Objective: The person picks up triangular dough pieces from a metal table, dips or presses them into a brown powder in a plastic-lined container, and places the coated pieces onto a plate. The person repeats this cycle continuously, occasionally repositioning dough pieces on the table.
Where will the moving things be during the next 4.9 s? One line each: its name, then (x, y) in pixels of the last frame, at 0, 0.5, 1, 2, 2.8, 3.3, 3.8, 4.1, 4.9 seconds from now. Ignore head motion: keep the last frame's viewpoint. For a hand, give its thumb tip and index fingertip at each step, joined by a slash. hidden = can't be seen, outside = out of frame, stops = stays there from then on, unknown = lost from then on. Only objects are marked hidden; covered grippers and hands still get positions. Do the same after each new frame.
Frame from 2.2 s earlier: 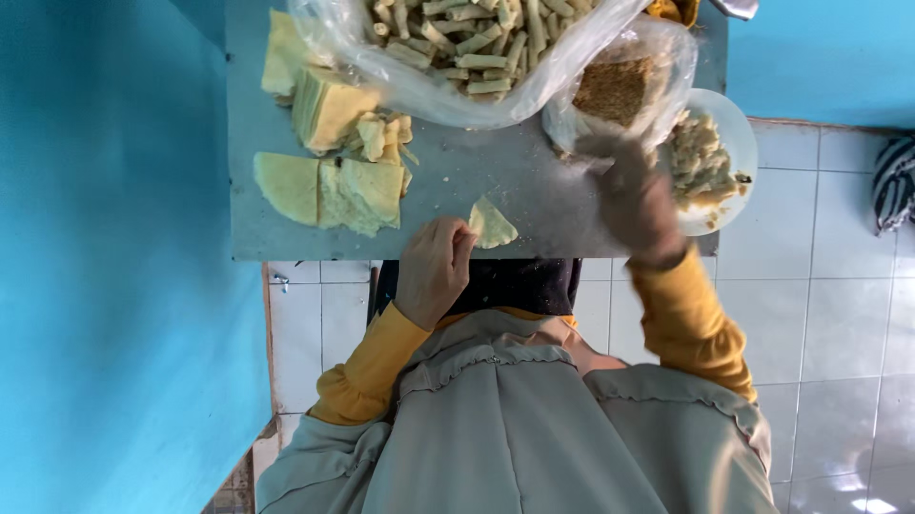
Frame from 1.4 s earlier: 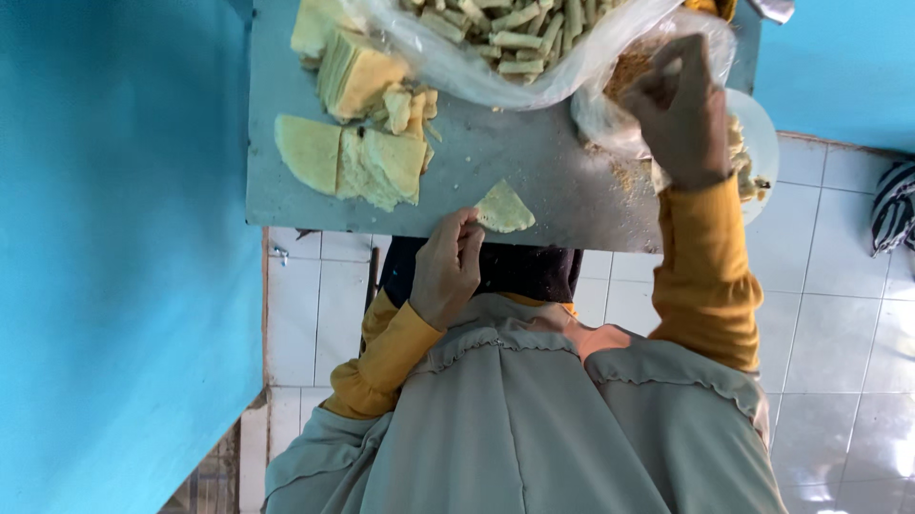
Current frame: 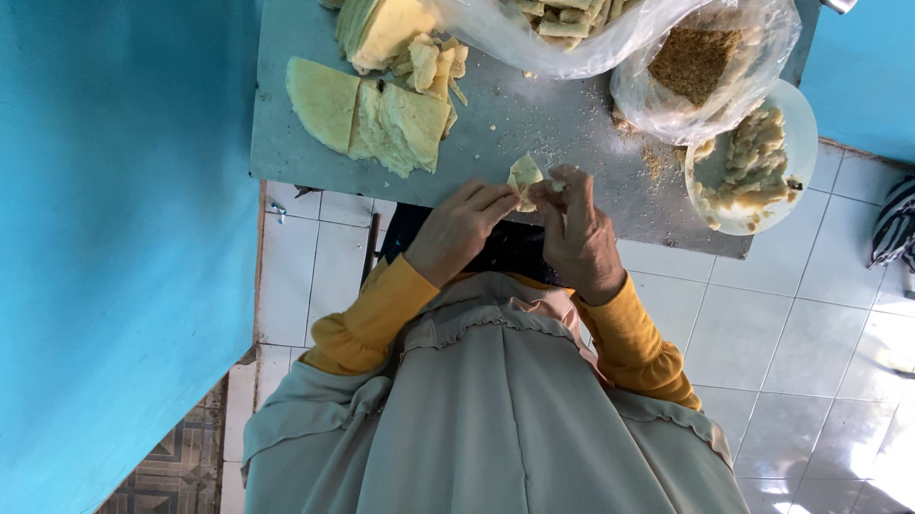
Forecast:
triangular dough wrapper: (525, 181) (522, 177) (523, 169) (522, 171) (521, 163) (524, 159) (527, 161) (519, 171) (507, 130)
left hand: (497, 219)/(517, 196) (496, 200)/(513, 183) (506, 204)/(515, 182) (509, 188)/(508, 179) (504, 190)/(510, 170) (513, 190)/(510, 147) (520, 191)/(513, 140) (508, 193)/(511, 142) (401, 128)/(397, 125)
right hand: (551, 204)/(558, 171) (533, 203)/(538, 174) (534, 191)/(547, 158) (538, 185)/(547, 153) (538, 179)/(548, 150) (539, 190)/(549, 155) (549, 176)/(551, 153) (545, 182)/(553, 152) (519, 151)/(505, 129)

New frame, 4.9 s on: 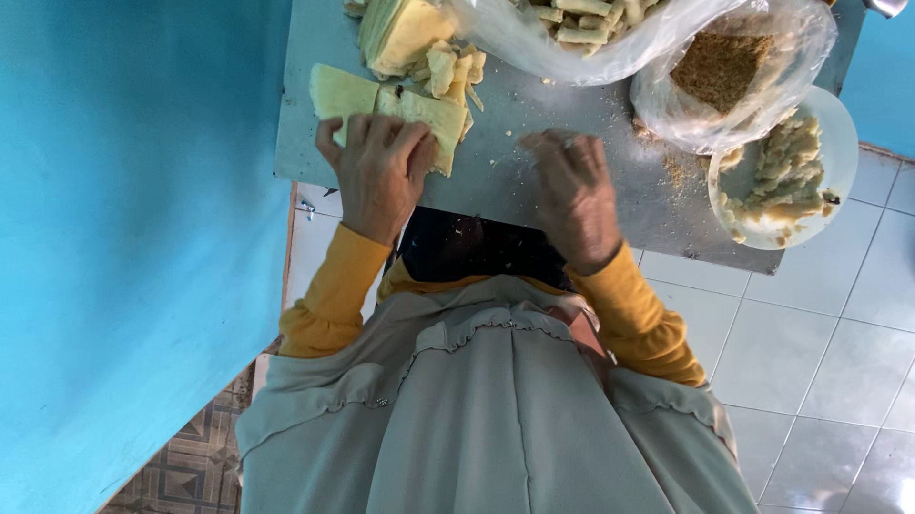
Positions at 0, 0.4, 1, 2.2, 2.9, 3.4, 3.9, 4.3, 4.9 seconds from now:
triangular dough wrapper: (433, 121) (445, 126) (482, 134) (529, 187) (548, 187) (538, 191) (557, 208) (544, 200) (541, 203)
triangular dough wrapper: hidden hidden hidden hidden (508, 185) (438, 114) (426, 121) stops
left hand: (428, 139)/(424, 135) (441, 123)/(431, 113) (473, 156)/(470, 135) (522, 206)/(518, 189) (503, 198)/(499, 185) (435, 145)/(428, 109) (529, 243)/(531, 222) (515, 231)/(511, 212) (510, 232)/(515, 216)
right hand: (544, 162)/(530, 141) (452, 124)/(456, 77) (505, 167)/(525, 122) (547, 204)/(575, 170) (563, 202)/(585, 164) (550, 202)/(554, 188) (605, 205)/(602, 172) (586, 208)/(583, 181) (573, 188)/(551, 159)

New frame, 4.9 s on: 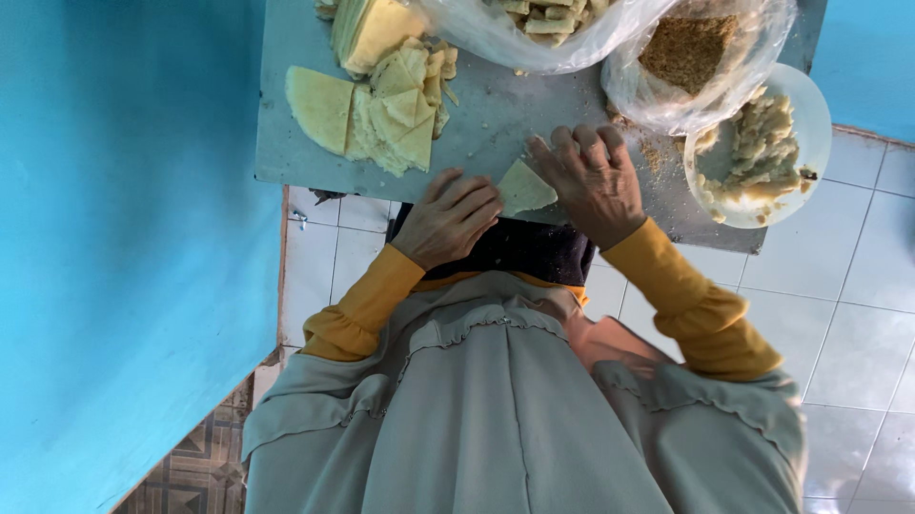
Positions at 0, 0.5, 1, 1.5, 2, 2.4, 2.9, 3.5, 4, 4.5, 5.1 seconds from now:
left hand: (494, 220)/(498, 203) (494, 218)/(499, 205) (496, 221)/(499, 206) (494, 219)/(497, 204) (493, 222)/(499, 206) (495, 223)/(499, 207) (497, 220)/(492, 202) (496, 209)/(493, 185) (492, 209)/(487, 202) (497, 205)/(495, 197) (499, 217)/(515, 196)
right hand: (555, 172)/(530, 143) (558, 184)/(523, 163) (554, 182)/(516, 162) (559, 178)/(529, 154) (683, 224)/(718, 182) (712, 215)/(701, 210) (695, 65)/(688, 32) (714, 43)/(724, 12) (517, 193)/(521, 183) (556, 193)/(556, 162) (549, 200)/(548, 155)

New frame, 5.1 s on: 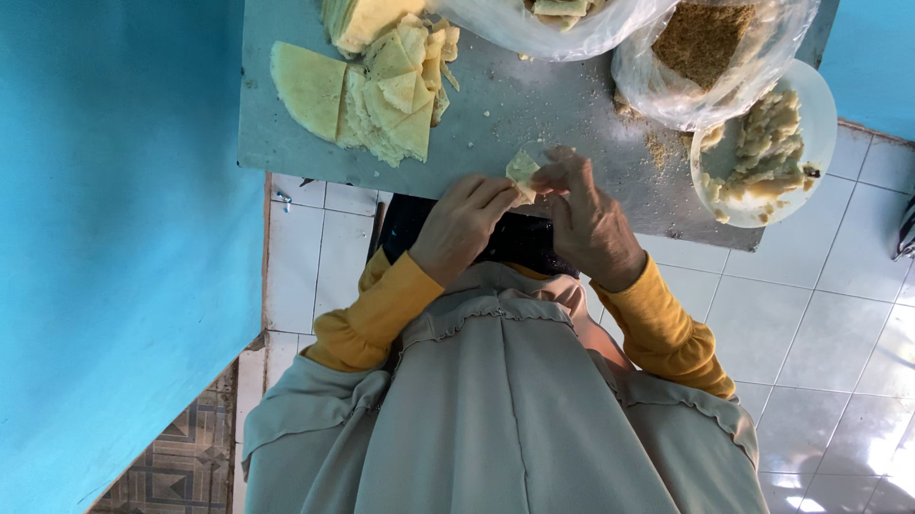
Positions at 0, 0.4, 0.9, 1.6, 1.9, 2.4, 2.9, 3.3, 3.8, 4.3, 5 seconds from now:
triangular dough wrapper: (523, 176) (525, 162) (521, 166) (522, 175) (523, 170) (523, 170) (522, 164) (524, 146) hidden hidden hidden
triangular dough wrapper: (397, 91) (397, 91) (397, 91) (397, 91) (397, 91) (397, 91) (397, 91) (400, 93) (402, 95) (516, 146) (523, 171)
left hand: (499, 210)/(516, 189) (508, 190)/(514, 175) (511, 199)/(515, 183) (500, 188)/(513, 170) (503, 185)/(510, 171) (502, 190)/(512, 170) (516, 199)/(510, 161) (438, 124)/(431, 85) (393, 86)/(387, 88) (483, 148)/(490, 140) (500, 215)/(505, 186)
right hand: (551, 195)/(552, 149) (524, 181)/(526, 130) (532, 195)/(535, 153) (535, 178)/(546, 137) (535, 175)/(541, 142) (534, 181)/(540, 143) (532, 194)/(534, 159) (570, 155)/(580, 95) (621, 68)/outside (535, 142)/(572, 63) (614, 173)/(597, 138)

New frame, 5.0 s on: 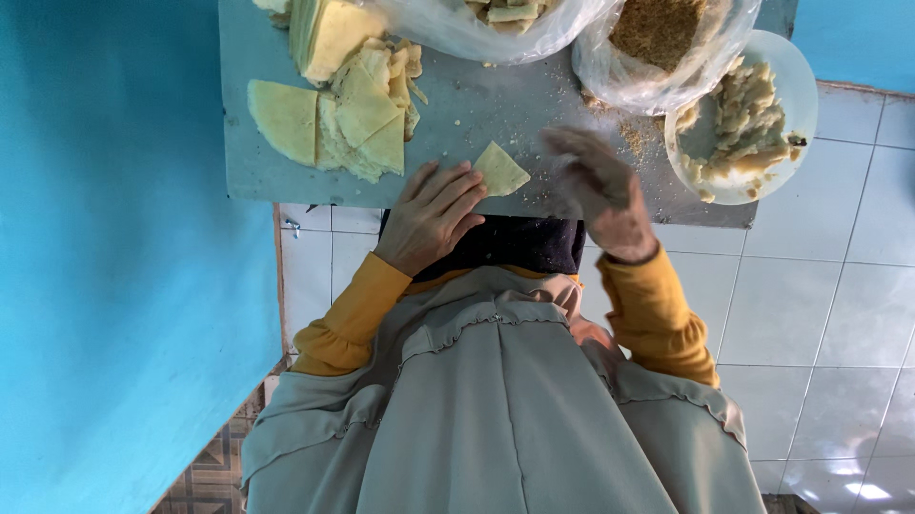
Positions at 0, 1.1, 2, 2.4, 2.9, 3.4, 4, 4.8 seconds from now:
left hand: (482, 217)/(483, 187) (481, 217)/(484, 187) (472, 194)/(464, 188) (465, 193)/(456, 176) (456, 197)/(458, 181) (454, 196)/(460, 180) (471, 216)/(482, 180) (480, 193)/(483, 170)
right hand: (587, 164)/(566, 131) (520, 180)/(487, 152) (681, 85)/(643, 95) (622, 31)/(628, 4) (561, 114)/(575, 98) (526, 185)/(513, 167) (531, 176)/(519, 138) (504, 170)/(500, 121)

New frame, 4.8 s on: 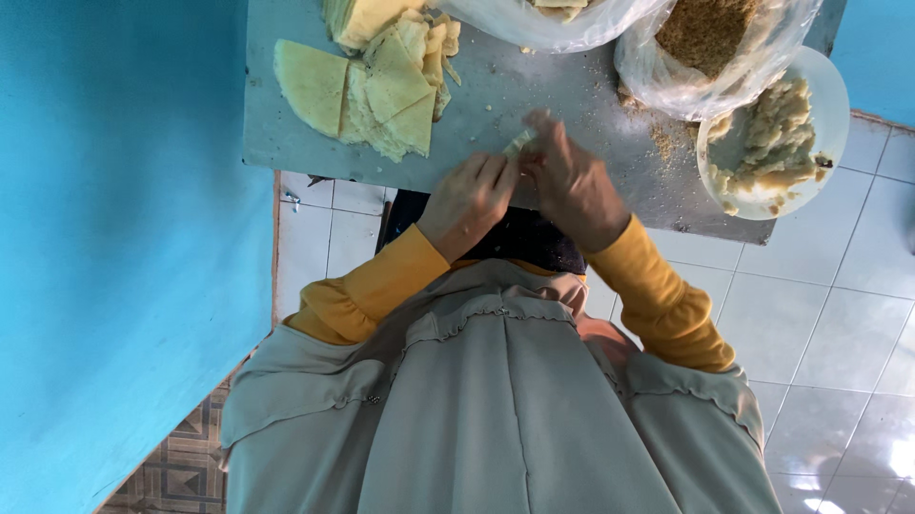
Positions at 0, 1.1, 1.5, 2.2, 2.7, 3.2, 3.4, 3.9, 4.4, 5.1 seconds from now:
triangular dough wrapper: hidden hidden hidden (396, 88) (407, 98) (514, 163) (530, 148) (533, 142) (541, 158) (537, 185)
triangular dough wrapper: hidden hidden hidden hidden hidden hidden hidden hidden (486, 149) (406, 89)
left hand: (503, 184)/(509, 160) (499, 174)/(502, 151) (509, 175)/(503, 135) (372, 109)/(366, 69) (374, 105)/(371, 75) (494, 157)/(510, 144) (502, 170)/(518, 143) (519, 192)/(520, 147) (469, 145)/(474, 130) (516, 204)/(520, 182)
right hand: (532, 163)/(536, 112) (532, 161)/(537, 125) (532, 178)/(539, 134) (621, 64)/outside (437, 80)/(436, 40) (578, 141)/(601, 87) (537, 176)/(565, 138) (546, 169)/(576, 130) (569, 167)/(584, 121) (594, 189)/(613, 150)

